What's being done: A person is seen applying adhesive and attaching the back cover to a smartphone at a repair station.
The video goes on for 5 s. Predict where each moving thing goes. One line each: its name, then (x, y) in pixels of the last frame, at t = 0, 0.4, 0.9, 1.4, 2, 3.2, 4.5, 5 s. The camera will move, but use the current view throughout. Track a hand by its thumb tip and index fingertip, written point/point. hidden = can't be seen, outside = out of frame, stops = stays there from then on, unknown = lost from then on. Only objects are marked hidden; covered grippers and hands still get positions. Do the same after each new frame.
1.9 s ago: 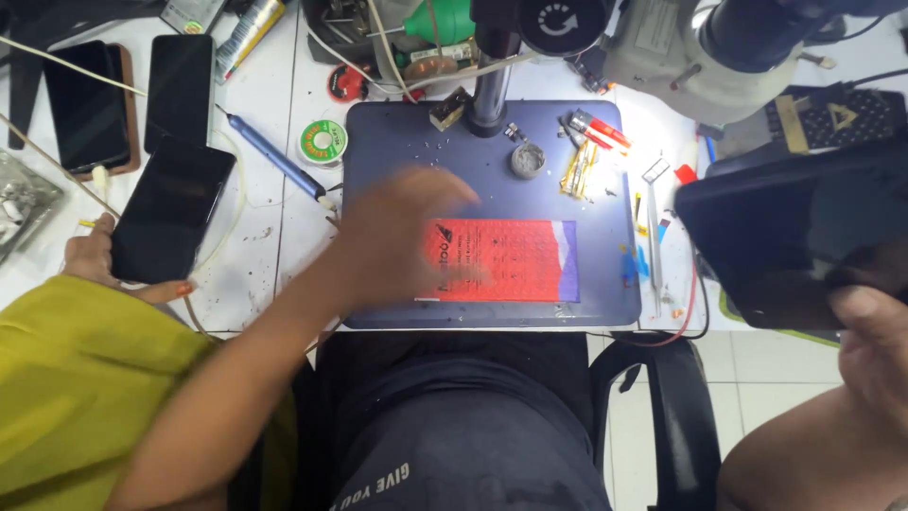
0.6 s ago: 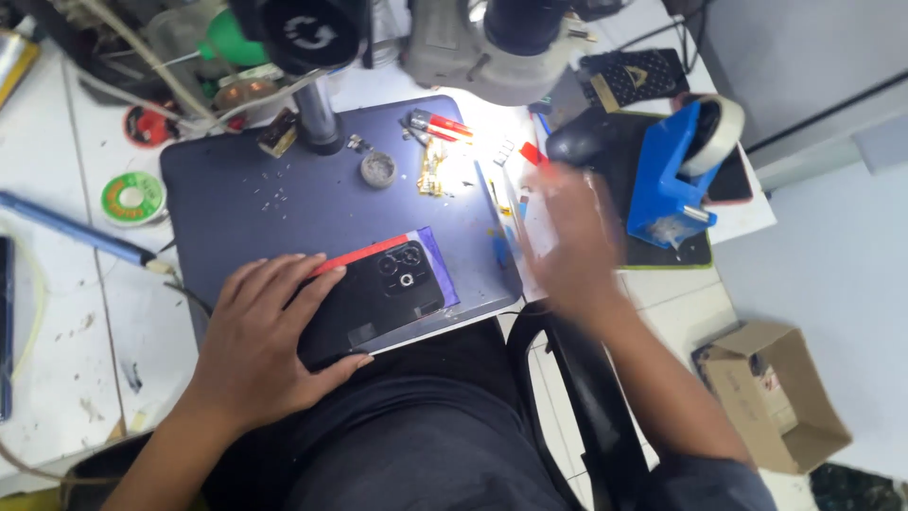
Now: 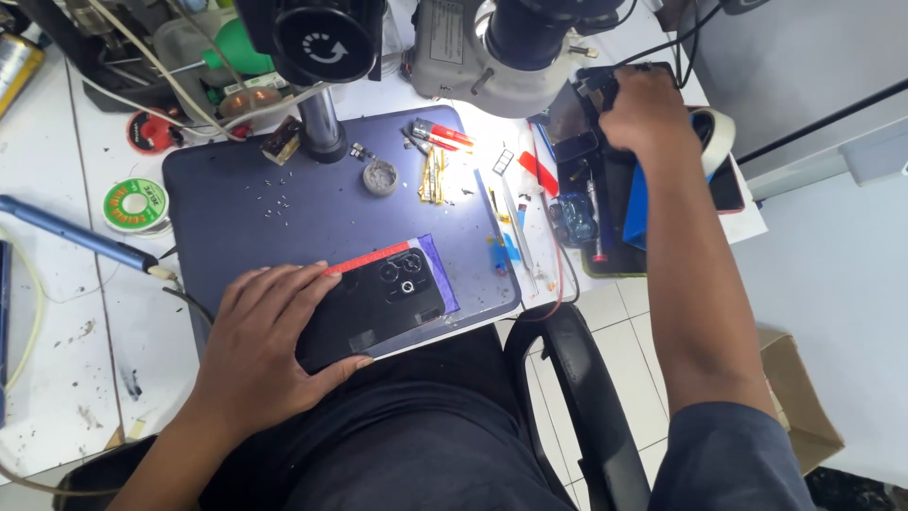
red screen protector packet: (390, 253) (389, 249) (382, 259) (378, 248) (367, 256) (311, 306) stops
black smartphone with camera bump: (369, 305) (371, 300) (369, 307) (367, 301) (365, 303) (354, 302) (122, 309) outside
black computer mouse: (607, 94) (615, 109) (615, 109) (615, 109) (615, 109) (615, 109) (625, 110) (620, 100)
blue tape dispenser: (681, 177) (674, 180) (830, 156) (660, 188) (663, 196) stops
blue toy car: (572, 220) (572, 220) (572, 220) (572, 220) (591, 179) (510, 192) stops
left hand: (365, 360)/(333, 278) (364, 355)/(332, 275) (366, 361)/(334, 282) (361, 355)/(328, 280) (363, 358)/(328, 279) (369, 342)/(353, 280) (127, 368)/(26, 313) unknown
right hand: (613, 114)/(620, 76) (646, 147)/(775, 112) (821, 128)/(842, 104) (653, 150)/(785, 100) (597, 177)/(606, 167) (531, 200)/(526, 204) (616, 107)/(632, 90) (604, 120)/(611, 83)

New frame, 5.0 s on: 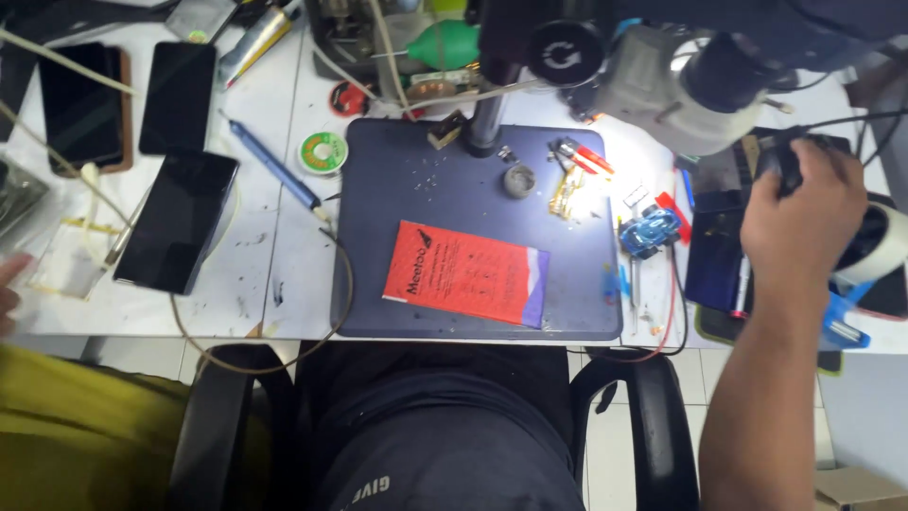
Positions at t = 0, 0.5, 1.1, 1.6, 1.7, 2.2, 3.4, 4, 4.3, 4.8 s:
red screen protector packet: (467, 274) (467, 274) (467, 274) (419, 319) (369, 315) (322, 270) (393, 216) (415, 217) stops
black smartphone with camera bump: (130, 218) outside outside outside outside outside hidden hidden hidden hidden
black computer mouse: (785, 166) (551, 278) (565, 277) (549, 278) (537, 276) (496, 290) (508, 276) (514, 289) stops
right hand: (762, 181)/(781, 147) (549, 296)/(540, 261) (564, 269)/(559, 234) (547, 280)/(541, 246) (533, 285)/(525, 249) (501, 289)/(484, 264) (507, 296)/(495, 263) stops

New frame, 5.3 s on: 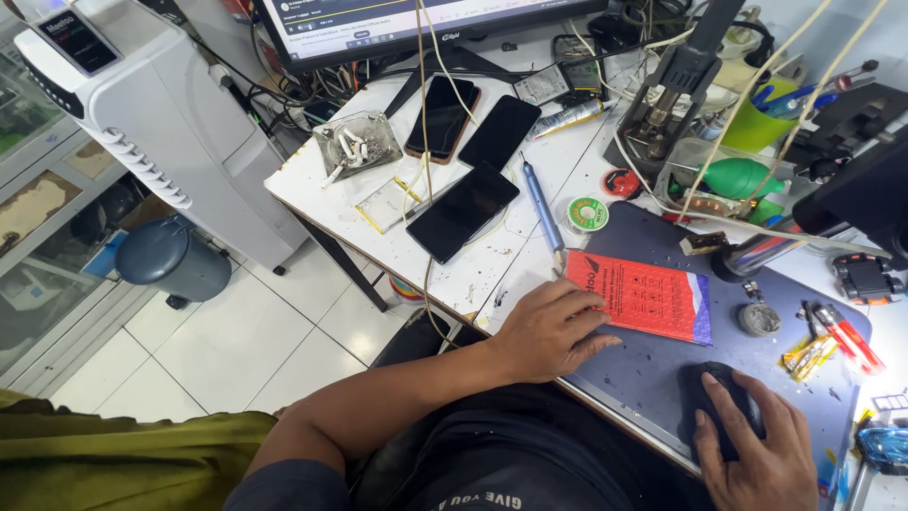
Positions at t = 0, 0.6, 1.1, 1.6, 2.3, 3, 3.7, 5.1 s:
black computer mouse: (719, 409) (754, 415) (744, 416) (739, 400) (731, 401) (726, 400) (735, 399) (715, 412)
right hand: (706, 412)/(709, 378) (714, 408)/(720, 372) (719, 408)/(724, 373) (720, 412)/(730, 375) (715, 409)/(725, 373) (711, 409)/(721, 373) (716, 409)/(723, 373) (701, 419)/(706, 381)

